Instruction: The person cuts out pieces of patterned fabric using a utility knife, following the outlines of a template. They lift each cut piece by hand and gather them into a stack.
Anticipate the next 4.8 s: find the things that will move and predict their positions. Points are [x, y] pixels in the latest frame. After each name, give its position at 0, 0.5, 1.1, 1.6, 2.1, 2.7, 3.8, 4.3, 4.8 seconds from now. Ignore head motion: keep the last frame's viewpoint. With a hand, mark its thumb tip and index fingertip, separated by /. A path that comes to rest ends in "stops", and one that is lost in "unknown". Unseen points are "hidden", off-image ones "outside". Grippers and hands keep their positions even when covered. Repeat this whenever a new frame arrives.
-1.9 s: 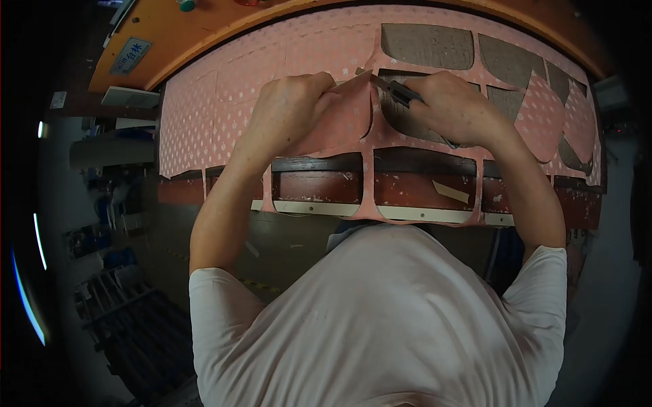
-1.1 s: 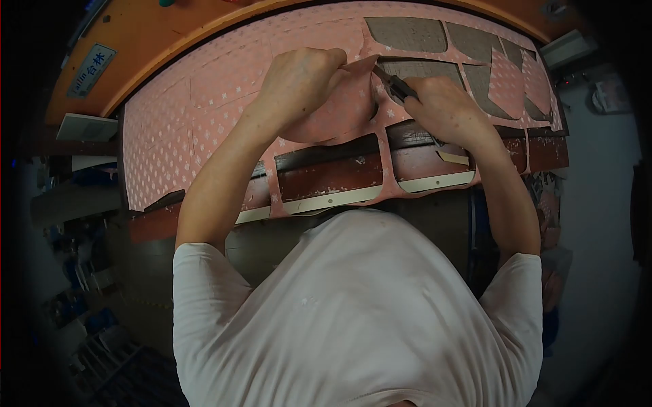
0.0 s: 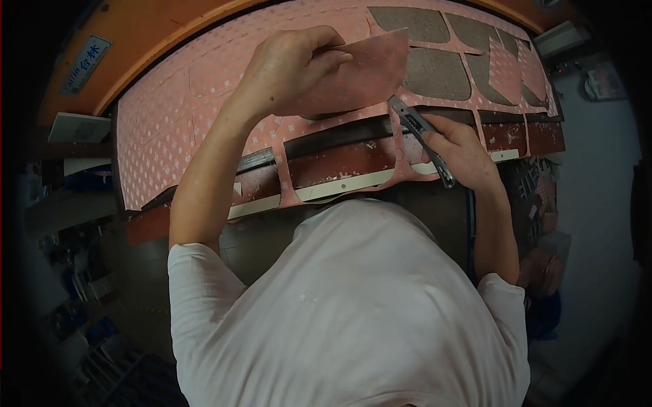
utility knife: [420, 132] [404, 150] [474, 159] [518, 171] [498, 136] [465, 139] outside outside outside
pink patterned fabric piece: [348, 77] [357, 81] [370, 72] [506, 72] stops
left hand: [340, 58]/[334, 51] [342, 67]/[342, 56] [422, 41]/[414, 40] [485, 46]/[471, 33] [323, 43]/[316, 39] [322, 21]/[307, 12] [303, 14]/[297, 14] [299, 15]/[295, 13] [297, 13]/[293, 9]
right hand: [427, 134]/[415, 128] [408, 152]/[393, 147] [479, 174]/[467, 161] [522, 188]/[514, 173] [505, 156]/[492, 141] [469, 163]/[461, 144] [425, 8]/outside outside outside

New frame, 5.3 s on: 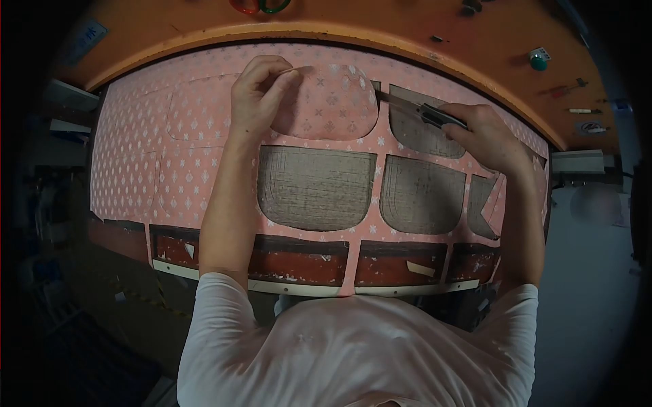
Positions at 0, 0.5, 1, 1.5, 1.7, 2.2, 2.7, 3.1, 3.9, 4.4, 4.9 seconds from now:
utility knife: [430, 113] [415, 151] [385, 177] [370, 190] [365, 189] [361, 193] [307, 220] [256, 162] [260, 164] [306, 176] [345, 162]
pink patterned fabric piece: [324, 104] [325, 107] [321, 97] [324, 101] [319, 102] [323, 92] [320, 97] [320, 98] [336, 93] [336, 95] [328, 100]
left hand: [295, 78]/[292, 73] [341, 84]/[327, 70] [324, 80]/[327, 67] [323, 89]/[327, 72] [320, 88]/[321, 74] [328, 70]/[330, 58] [319, 82]/[310, 69] [315, 80]/[300, 66] [328, 78]/[337, 63] [326, 80]/[365, 63] [326, 85]/[362, 66]
right hand: [453, 129]/[442, 116] [428, 167]/[429, 157] [390, 190]/[395, 185] [375, 191]/[367, 194] [365, 188]/[360, 186] [358, 208]/[355, 205] [309, 253]/[320, 232] [261, 193]/[272, 182] [269, 190]/[275, 186] [321, 201]/[315, 171] [364, 188]/[353, 159]

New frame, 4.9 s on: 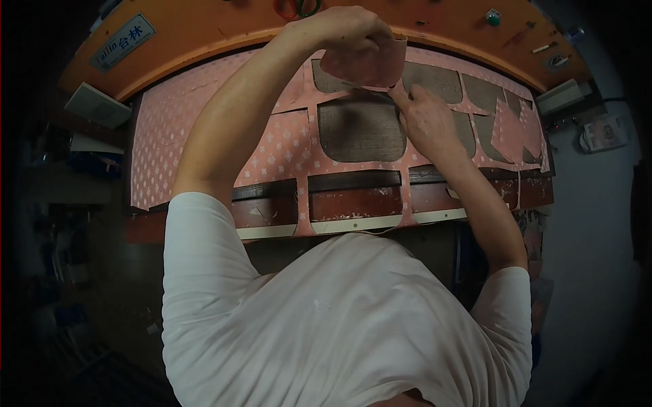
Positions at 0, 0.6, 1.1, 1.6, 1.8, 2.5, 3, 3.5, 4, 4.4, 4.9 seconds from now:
utility knife: [390, 94] [401, 95] [418, 99] [500, 179] [515, 211] [505, 177] [427, 161] [372, 175] [324, 146] [322, 164] [309, 208]
pink patterned fabric piece: [365, 65] [368, 61] [372, 59] [433, 83] [497, 96] [505, 128] stops
pink patterned fabric piece: [280, 146] [280, 146] [280, 146] [280, 146] [280, 146] [280, 146] [280, 146] [263, 146] [257, 149] stops
left hand: [371, 46]/[388, 36] [381, 46]/[395, 33] [386, 43]/[399, 26] [467, 66]/[461, 52] [522, 87]/[519, 76] [354, 101]/[348, 99] [263, 132]/[260, 118] [264, 129]/[258, 114] [255, 132]/[256, 121] [244, 132]/[241, 124] [241, 138]/[241, 129]
right hand: [406, 109]/[395, 90] [424, 109]/[413, 93] [441, 115]/[428, 96] [499, 195]/[503, 183] [510, 225]/[515, 217] [500, 192]/[494, 187] [428, 178]/[421, 170] [369, 196]/[363, 192] [334, 163]/[343, 163] [330, 175]/[333, 173] [312, 207]/[302, 207]

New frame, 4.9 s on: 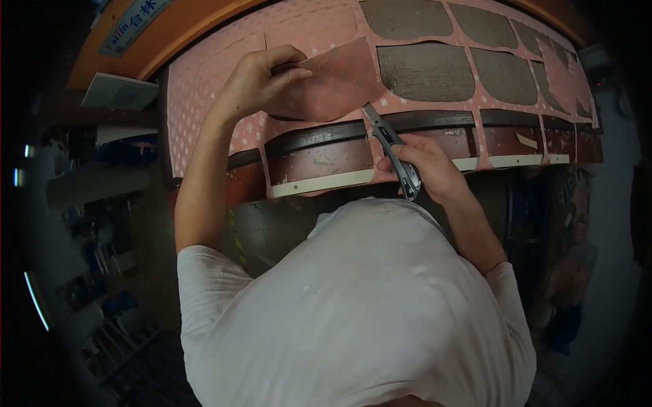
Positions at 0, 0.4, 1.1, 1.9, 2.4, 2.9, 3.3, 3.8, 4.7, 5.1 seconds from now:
utility knife: [391, 148] [366, 163] [307, 184] [358, 180] [456, 186] [456, 137] [470, 122] [402, 8] outside outside
pink patterned fabric piece: [326, 85] [309, 96] [299, 76] [294, 73] [449, 69] stops
left hand: [307, 73]/[304, 64] [295, 82]/[299, 71] [297, 52]/[301, 39] [297, 44]/[305, 31] [369, 30]/[362, 20] [308, 26]/[295, 16] [307, 10]/[296, 5] [298, 7]/[294, 3] [296, 14]/[297, 8] [296, 15]/[298, 8]
right hand: [396, 146]/[383, 147] [369, 164]/[360, 163] [314, 206]/[315, 190] [352, 207]/[359, 190] [443, 208]/[444, 195] [451, 164]/[445, 155] [468, 150]/[461, 140] [421, 22]/[418, 16] outside outside

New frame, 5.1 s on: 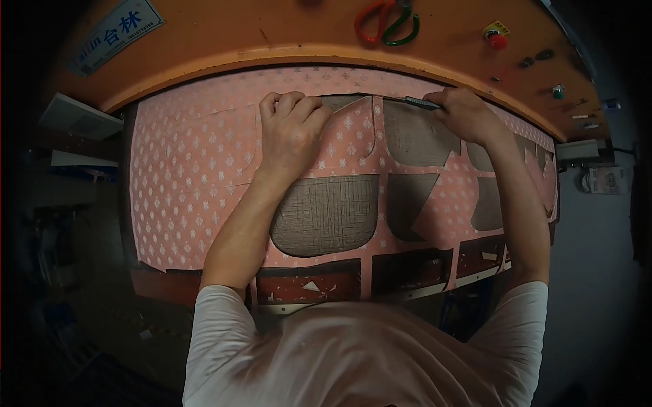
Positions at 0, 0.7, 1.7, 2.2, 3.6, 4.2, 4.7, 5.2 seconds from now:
utility knife: [420, 103] [417, 167] [377, 218] [357, 225] [331, 244] [405, 271] [481, 295] [448, 276]
pink patterned fabric piece: [340, 136] [336, 138] [338, 157] [329, 151] [318, 151] [330, 151] [449, 187] [441, 196]
left hand: [318, 119]/[325, 112] [320, 118]/[317, 107] [315, 148]/[318, 129] [302, 143]/[305, 126] [305, 138]/[298, 121] [321, 116]/[312, 102] [444, 191]/[435, 170] [287, 226]/[281, 222]
right hand: [438, 110]/[429, 98] [421, 165]/[419, 173] [380, 213]/[365, 212] [359, 224]/[347, 224] [328, 244]/[319, 246] [406, 285]/[394, 282] [479, 303]/[472, 293] [448, 287]/[438, 274]

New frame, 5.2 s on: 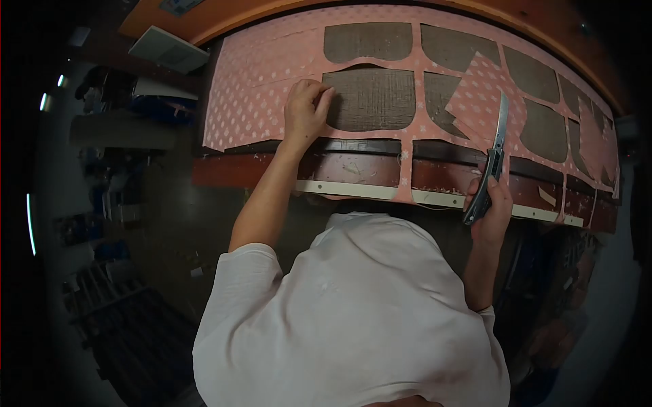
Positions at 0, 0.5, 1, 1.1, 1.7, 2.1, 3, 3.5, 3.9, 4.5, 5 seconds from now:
utility knife: [491, 165] [401, 128] [326, 120] [331, 112] [312, 145] [294, 157] [255, 172] [251, 175] [252, 172] [246, 174] [236, 168]
pink patterned fabric piece: [261, 112] [261, 112] [261, 112] [258, 106] [261, 106] [252, 102] [231, 112] [228, 110] [228, 106] [228, 110] [234, 105]
left hand: [332, 92]/[327, 90] [269, 98]/[264, 84] [268, 94]/[263, 85] [259, 93]/[257, 85] [251, 93]/[254, 91] [241, 91]/[246, 89] [229, 96]/[235, 90] [226, 96]/[234, 88] [226, 95]/[234, 87] [225, 95]/[232, 89] [233, 93]/[244, 81]
right hand: [492, 177]/[480, 163] [401, 146]/[390, 135] [322, 142]/[321, 134] [326, 133]/[326, 126] [311, 148]/[313, 154] [292, 155]/[291, 161] [254, 168]/[255, 168] [249, 173]/[250, 173] [252, 170]/[252, 168] [242, 175]/[243, 181] [235, 166]/[235, 170]

